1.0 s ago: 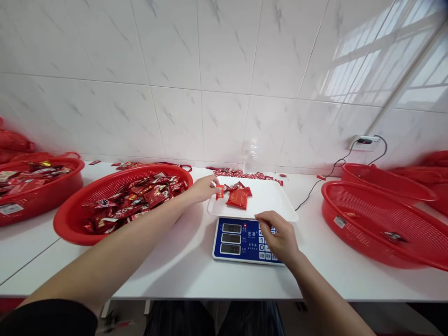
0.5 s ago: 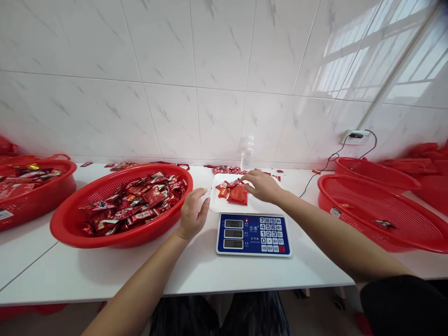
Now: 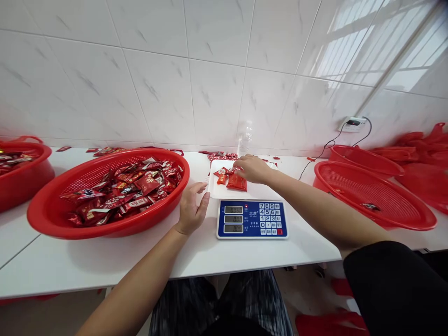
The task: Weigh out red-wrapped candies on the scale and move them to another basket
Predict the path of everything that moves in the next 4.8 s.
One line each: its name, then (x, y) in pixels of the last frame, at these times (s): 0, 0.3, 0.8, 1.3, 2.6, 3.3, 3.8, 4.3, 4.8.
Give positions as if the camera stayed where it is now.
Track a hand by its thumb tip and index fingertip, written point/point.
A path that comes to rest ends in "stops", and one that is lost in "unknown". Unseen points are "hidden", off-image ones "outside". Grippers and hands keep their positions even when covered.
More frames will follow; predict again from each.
large red candy packet: (237, 183) (237, 183) (230, 181) (243, 173) (245, 184) (242, 182) (244, 183) (247, 184) (253, 185)
dark red candy with round logo: (222, 173) (222, 173) (222, 173) (222, 173) (222, 173) (222, 173) (219, 177) (227, 169) (235, 167)
left hand: (207, 195)/(205, 184) (202, 191)/(200, 181) (200, 189)/(199, 180) (199, 188)/(198, 181) (202, 189)/(202, 184) stops
right hand: (236, 171)/(234, 169) (232, 174)/(230, 171) (223, 188)/(221, 173) (210, 187)/(209, 175) (229, 169)/(234, 174) (228, 165)/(227, 167) (215, 188)/(215, 172) (231, 170)/(228, 167) (233, 172)/(232, 167)

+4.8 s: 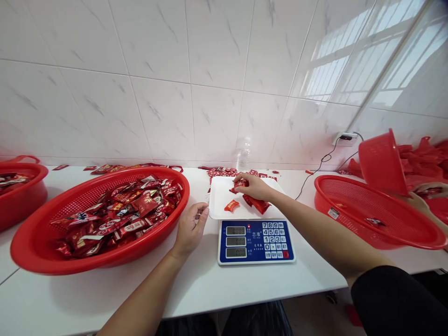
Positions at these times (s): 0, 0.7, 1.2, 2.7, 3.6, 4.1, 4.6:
large red candy packet: (258, 203) (259, 204) (271, 195) (246, 187) (263, 174) (345, 177) hidden
small orange-red candy: (232, 205) (232, 205) hidden (240, 196) (232, 186) (234, 188) (264, 182)
dark red candy with round logo: (238, 186) (244, 180) (271, 172) (240, 177) (234, 170) (239, 171) (264, 170)
left hand: (208, 210)/(209, 207) (210, 210)/(212, 209) (247, 203)/(244, 186) (247, 180)/(244, 179) (228, 168)/(229, 173) (231, 172)/(232, 176) unknown
right hand: (236, 190)/(234, 184) (238, 186)/(239, 188) (260, 170)/(261, 175) (252, 165)/(251, 170) (264, 170)/(263, 171) (340, 174)/(348, 171) (277, 172)/(277, 167)

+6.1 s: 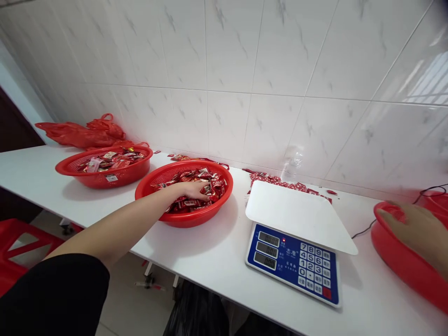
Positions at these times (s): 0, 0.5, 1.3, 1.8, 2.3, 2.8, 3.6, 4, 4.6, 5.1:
long red patterned candy packet: hidden hidden hidden (267, 198) (283, 198) (276, 197) (264, 195) (260, 193) (269, 199) (271, 200)
red candy packet with white logo: hidden hidden (218, 170) (303, 203) stops
left hand: (210, 199)/(210, 185) (209, 209)/(216, 192) (217, 172)/(219, 168) (276, 191)/(279, 183) (289, 206)/(291, 197) (280, 193)/(281, 183) (245, 207)/(246, 196) (244, 204)/(245, 195) (246, 203)/(247, 193) (249, 205)/(249, 194)
right hand: (368, 208)/(370, 205) (277, 250)/(270, 243) (288, 249)/(284, 244) (293, 245)/(287, 238) (295, 243)/(289, 236) (293, 243)/(288, 235) (285, 209)/(276, 201) (265, 195)/(263, 193) (282, 211)/(274, 204) (302, 215)/(294, 206)

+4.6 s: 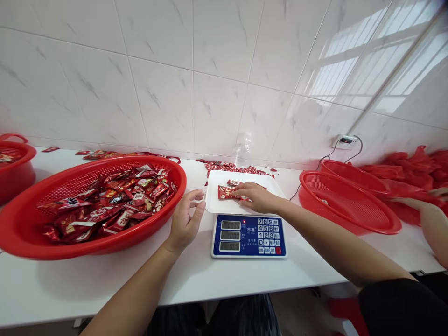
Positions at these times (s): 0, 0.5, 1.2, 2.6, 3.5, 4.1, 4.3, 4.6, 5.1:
dark red candy packet: hidden hidden hidden (208, 171) (242, 191) hidden hidden hidden hidden
left hand: (203, 204)/(202, 193) (206, 205)/(205, 192) (205, 204)/(205, 193) (207, 211)/(211, 210) (207, 205)/(209, 205) (208, 207)/(210, 207) (207, 213)/(210, 211) (208, 218)/(211, 216) (208, 213)/(210, 215)
right hand: (239, 201)/(231, 196) (257, 201)/(249, 194) (253, 195)/(250, 194) (211, 170)/(211, 171) (242, 189)/(237, 188) (193, 178)/(186, 175) (164, 183)/(160, 182) (165, 197)/(155, 197) (182, 175)/(177, 176)

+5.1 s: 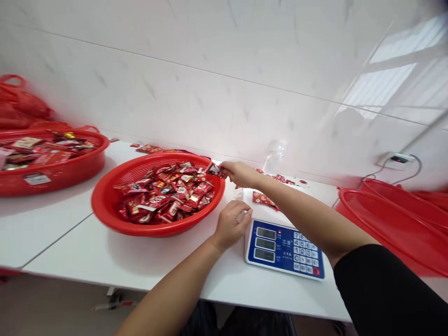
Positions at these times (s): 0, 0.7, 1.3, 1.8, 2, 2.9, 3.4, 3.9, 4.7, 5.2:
red candy with white round label: (287, 208) (287, 208) (287, 208) (281, 206) (287, 208) (300, 189) (283, 196) (230, 197) hidden hidden
red and white candy packet: (216, 171) (275, 210) stops
left hand: (251, 212)/(252, 214) (250, 205)/(250, 208) (249, 204)/(248, 206) (249, 204)/(249, 207) (249, 204)/(249, 206) (251, 206)/(251, 210) (254, 208)/(253, 198) (244, 201)/(240, 198) (243, 201)/(242, 198) unknown
right hand: (225, 172)/(219, 172) (303, 195)/(297, 193) (308, 204)/(301, 201) (287, 211)/(282, 209) (292, 203)/(286, 200) (311, 199)/(307, 201) (290, 205)/(288, 210) (245, 189)/(236, 188) (183, 198)/(178, 194) (160, 189)/(154, 190)

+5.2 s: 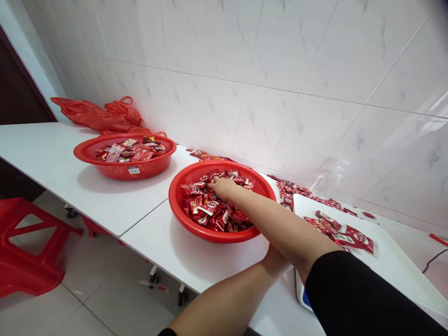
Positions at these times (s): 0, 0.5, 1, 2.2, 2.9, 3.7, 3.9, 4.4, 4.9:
long red patterned candy packet: (318, 225) (318, 225) (318, 225) (318, 225) (318, 225) (318, 225) (315, 209) (412, 213) outside
red candy packet with white logo: (359, 239) (359, 239) (359, 239) (359, 239) (351, 210) hidden hidden hidden hidden
red candy with white round label: hidden (297, 224) (303, 211) (308, 213) (302, 212) (306, 213) (304, 212) (308, 216) (314, 219)
small orange-red candy: hidden (239, 173) (371, 246) (383, 250) hidden hidden hidden hidden hidden
dark red candy packet: (343, 239) (343, 239) (343, 239) (343, 239) (341, 205) hidden hidden hidden hidden
right hand: (214, 189)/(208, 188) (239, 178)/(238, 175) (383, 229)/(377, 223) (375, 254)/(367, 224) (350, 211)/(352, 214) (385, 220)/(387, 211) (308, 213)/(306, 196) (407, 213)/(399, 211) outside

